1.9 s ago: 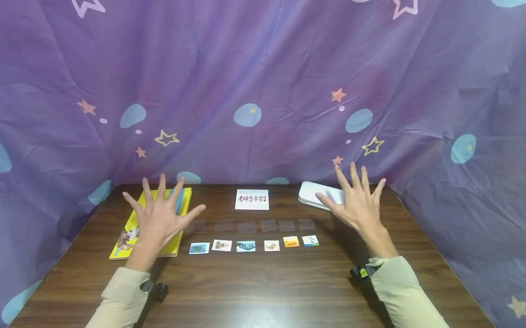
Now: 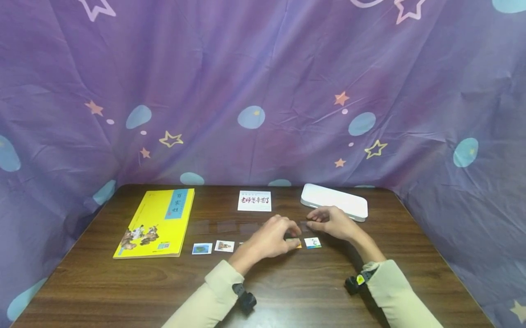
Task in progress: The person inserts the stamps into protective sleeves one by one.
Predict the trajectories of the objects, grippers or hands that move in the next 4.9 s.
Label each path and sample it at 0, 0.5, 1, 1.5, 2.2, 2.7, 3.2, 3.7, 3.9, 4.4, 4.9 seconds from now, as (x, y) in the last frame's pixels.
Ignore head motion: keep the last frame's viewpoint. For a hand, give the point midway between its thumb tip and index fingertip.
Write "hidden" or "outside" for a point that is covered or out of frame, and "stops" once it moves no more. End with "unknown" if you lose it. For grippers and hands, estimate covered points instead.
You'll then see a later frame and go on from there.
white stamp with blue-green edge: (312, 242) (312, 242) (313, 243) (314, 230) (314, 226) (311, 222) (292, 214) (267, 224) (260, 230) (264, 239) (263, 236)
clear plastic sleeve: (308, 226) (309, 226) (309, 226) (311, 224) (312, 222) (312, 220) (302, 215) (279, 228) (276, 234) (276, 240) (277, 239)
left hand: (306, 237) (316, 241) (316, 241) (316, 228) (316, 222) (313, 218) (294, 212) (271, 221) (264, 228) (267, 237) (266, 236)
right hand: (314, 220) (314, 221) (314, 220) (315, 221) (318, 223) (317, 218) (310, 212) (287, 227) (284, 234) (284, 239) (286, 239)

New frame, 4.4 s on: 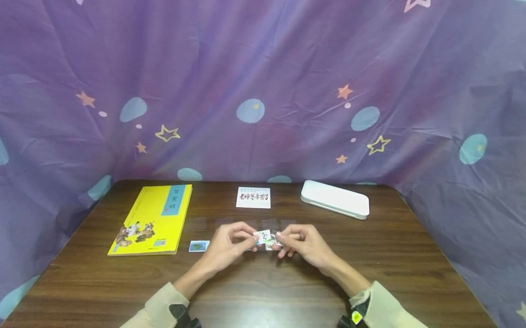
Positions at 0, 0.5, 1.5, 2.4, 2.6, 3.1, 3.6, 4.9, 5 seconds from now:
white stamp with blue-green edge: (263, 237) (262, 235) (263, 238) (265, 242) (265, 242) (267, 245) stops
left hand: (266, 236) (265, 234) (266, 237) (268, 240) (269, 241) (271, 243) (270, 243) (272, 246) (273, 247)

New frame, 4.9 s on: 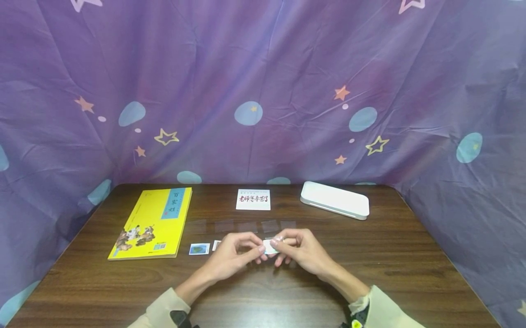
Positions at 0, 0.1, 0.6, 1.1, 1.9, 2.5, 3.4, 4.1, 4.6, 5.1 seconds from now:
white stamp with blue-green edge: (270, 247) (269, 247) (270, 248) (270, 249) (300, 236) (314, 240) stops
orange and yellow stamp: hidden hidden hidden hidden (294, 244) (294, 244) (296, 246) (286, 239) (275, 226) (264, 234)
clear plastic sleeve: (272, 247) (272, 247) (272, 247) (271, 249) (300, 236) (314, 240) stops
clear plastic sleeve: (288, 225) (288, 225) (288, 225) (288, 225) (288, 225) (288, 225) (288, 225) (290, 224) (288, 224) (277, 232)
left hand: (272, 248) (273, 248) (274, 249) (274, 251) (296, 239) (300, 240) (301, 240) (294, 234) (282, 222) (273, 229)
right hand: (279, 243) (279, 243) (278, 243) (280, 244) (306, 232) (319, 235) (319, 236) (299, 223) (296, 224) (287, 229)

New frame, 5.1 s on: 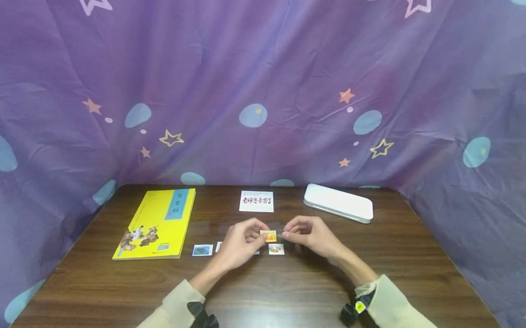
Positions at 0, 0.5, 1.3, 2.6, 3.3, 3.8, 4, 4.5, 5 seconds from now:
orange and yellow stamp: (268, 236) (261, 251) (263, 253) (263, 254) (263, 254) (265, 258) (266, 258) (263, 251) (263, 251)
clear plastic sleeve: (281, 234) (275, 250) stops
left hand: (276, 231) (268, 247) (269, 251) (269, 252) (269, 252) (271, 255) (271, 255) (268, 250) (268, 250)
right hand: (290, 231) (286, 252) stops

